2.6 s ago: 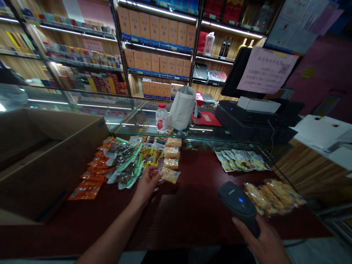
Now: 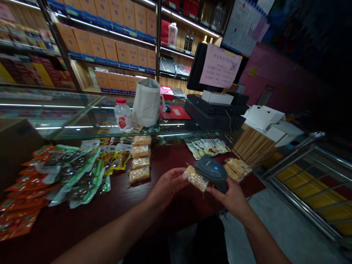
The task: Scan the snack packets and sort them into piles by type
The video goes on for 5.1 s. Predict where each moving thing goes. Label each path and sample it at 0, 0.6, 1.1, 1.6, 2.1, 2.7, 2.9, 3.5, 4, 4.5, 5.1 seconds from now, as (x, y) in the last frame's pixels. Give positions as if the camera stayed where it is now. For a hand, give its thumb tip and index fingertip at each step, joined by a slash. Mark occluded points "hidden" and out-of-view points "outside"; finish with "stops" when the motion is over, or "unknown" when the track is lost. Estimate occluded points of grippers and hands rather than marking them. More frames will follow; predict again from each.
dark gray barcode scanner: (212, 172) (207, 173) (201, 174) (208, 177) (214, 178) (243, 171) (253, 176) (219, 168) (205, 167) (199, 168) (198, 173)
clear-wrapped golden pastry packet: (196, 179) (164, 165) (164, 165) (161, 161) (141, 154) (141, 150) stops
clear-wrapped golden pastry packet: hidden hidden hidden hidden hidden (218, 180) (218, 180) (205, 178) (192, 182) (166, 162) (169, 163)
left hand: (187, 176)/(185, 171) (159, 168)/(155, 170) (158, 168)/(154, 170) (154, 163)/(148, 166) (133, 159)/(131, 163) (183, 174)/(184, 169) (213, 191)/(210, 170) (209, 188)/(198, 163) (184, 180)/(179, 179) (160, 163)/(156, 165) (161, 165)/(157, 166)
right hand: (208, 186)/(210, 179) (206, 186)/(206, 180) (200, 187)/(200, 180) (206, 190)/(208, 187) (211, 192)/(213, 188) (239, 185)/(241, 183) (248, 188)/(250, 189) (216, 180)/(218, 177) (201, 182)/(205, 179) (198, 179)/(200, 177) (198, 184)/(199, 177)

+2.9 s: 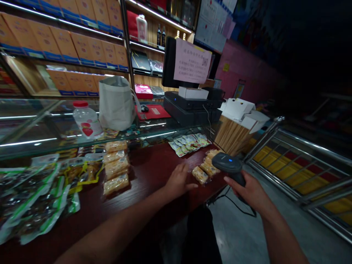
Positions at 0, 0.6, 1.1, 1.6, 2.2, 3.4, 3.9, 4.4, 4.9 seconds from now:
dark gray barcode scanner: (228, 165) (198, 163) (185, 165) (178, 167) (178, 172) (194, 171) (237, 170) (241, 167) (196, 162)
clear-wrapped golden pastry packet: (200, 175) (185, 176) (172, 183) (143, 168) (146, 168) (113, 155) stops
clear-wrapped golden pastry packet: hidden hidden hidden hidden hidden hidden (208, 161) (211, 155) (183, 172)
left hand: (197, 187)/(192, 166) (191, 184)/(178, 162) (163, 183)/(158, 182) (135, 170)/(132, 172) (137, 171)/(134, 174) (103, 159)/(91, 157) (211, 167)/(205, 151) (213, 162)/(205, 147) (182, 178)/(172, 162)
right hand: (224, 177)/(227, 177) (195, 176)/(198, 172) (181, 181)/(186, 176) (178, 178)/(181, 176) (179, 183)/(180, 176) (192, 184)/(196, 184) (231, 179)/(231, 183) (235, 176)/(234, 176) (188, 177)/(193, 170)

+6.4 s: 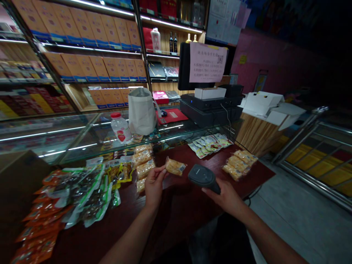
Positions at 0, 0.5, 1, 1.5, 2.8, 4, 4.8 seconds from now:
dark gray barcode scanner: (203, 177) (210, 179) (212, 181) (240, 177) (237, 161) (219, 171) (223, 178)
clear-wrapped golden pastry packet: (175, 167) (147, 175) (144, 182) stops
clear-wrapped golden pastry packet: (232, 172) (232, 172) (232, 172) (232, 172) (216, 173) (187, 157) (189, 160)
left hand: (167, 169)/(164, 170) (140, 179)/(136, 182) (136, 186)/(132, 191) (195, 175)/(193, 166) (215, 176)/(207, 163) (179, 156)/(175, 158) (180, 160)/(176, 163)
right hand: (203, 189)/(201, 180) (210, 192)/(209, 186) (211, 194)/(212, 190) (236, 187)/(238, 191) (225, 174)/(228, 173) (218, 183)/(218, 175) (220, 189)/(222, 191)

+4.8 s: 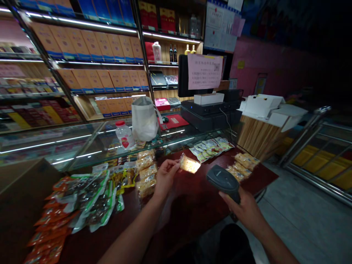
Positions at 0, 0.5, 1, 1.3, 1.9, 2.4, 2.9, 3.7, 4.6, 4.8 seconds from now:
dark gray barcode scanner: (223, 180) (227, 181) (232, 180) (262, 176) (281, 185) (242, 173) (226, 165) (208, 172) (217, 175) (216, 175)
clear-wrapped golden pastry packet: (190, 164) (148, 167) (146, 169) stops
clear-wrapped golden pastry packet: (235, 173) (235, 173) (235, 173) (235, 173) (233, 171) (227, 183) (197, 165) (183, 159) (143, 149) (142, 151)
left hand: (180, 164)/(177, 167) (141, 172)/(136, 177) (139, 173)/(133, 173) (203, 180)/(203, 173) (240, 180)/(224, 161) (230, 193)/(214, 168) (193, 168)/(188, 162) (178, 160)/(174, 153) (140, 151)/(135, 154) (137, 151)/(134, 156)
right hand: (220, 192)/(223, 194) (224, 193)/(229, 199) (229, 190)/(233, 196) (255, 183)/(253, 189) (269, 192)/(269, 195) (233, 185)/(236, 181) (221, 176)/(223, 177) (207, 183)/(207, 178) (214, 187)/(219, 191) (213, 187)/(218, 191)

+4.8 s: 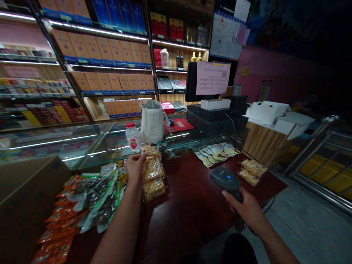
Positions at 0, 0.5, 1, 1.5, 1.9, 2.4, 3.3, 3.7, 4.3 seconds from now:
dark gray barcode scanner: (226, 180) (233, 180) (279, 182) (290, 185) (238, 167) (217, 168) (208, 164) (205, 163) (208, 163)
clear-wrapped golden pastry packet: (248, 177) (248, 177) (248, 177) (248, 160) (228, 175) (198, 176) (188, 162) stops
left hand: (147, 152)/(143, 157) (149, 152)/(142, 153) (243, 176)/(236, 159) (252, 168)/(241, 151) (234, 189)/(219, 162) (192, 176)/(188, 174) (184, 164)/(180, 164) (179, 162)/(176, 162) (181, 162)/(178, 162)
right hand: (223, 192)/(228, 196) (230, 190)/(234, 195) (274, 190)/(274, 198) (285, 192)/(284, 201) (234, 179)/(237, 177) (215, 180)/(218, 179) (211, 176)/(210, 173) (211, 167)/(212, 174) (214, 165)/(213, 174)

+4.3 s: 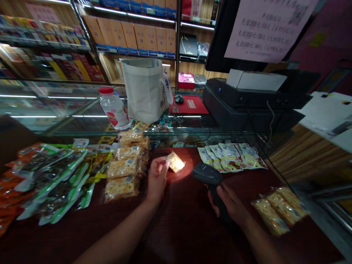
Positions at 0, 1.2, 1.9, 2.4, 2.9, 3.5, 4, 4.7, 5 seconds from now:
dark gray barcode scanner: (207, 175) (213, 174) (225, 168) outside (299, 222) (259, 234) outside outside outside
clear-wrapped golden pastry packet: (175, 162) hidden (129, 145) stops
clear-wrapped golden pastry packet: (270, 216) (270, 216) (270, 216) (268, 212) (248, 222) (194, 206) (179, 190) (174, 192) (132, 171)
right hand: (215, 186)/(210, 195) (220, 183)/(209, 184) (235, 183)/(226, 186) outside (278, 251)/(290, 247) outside/(252, 254) outside/(235, 259) outside outside

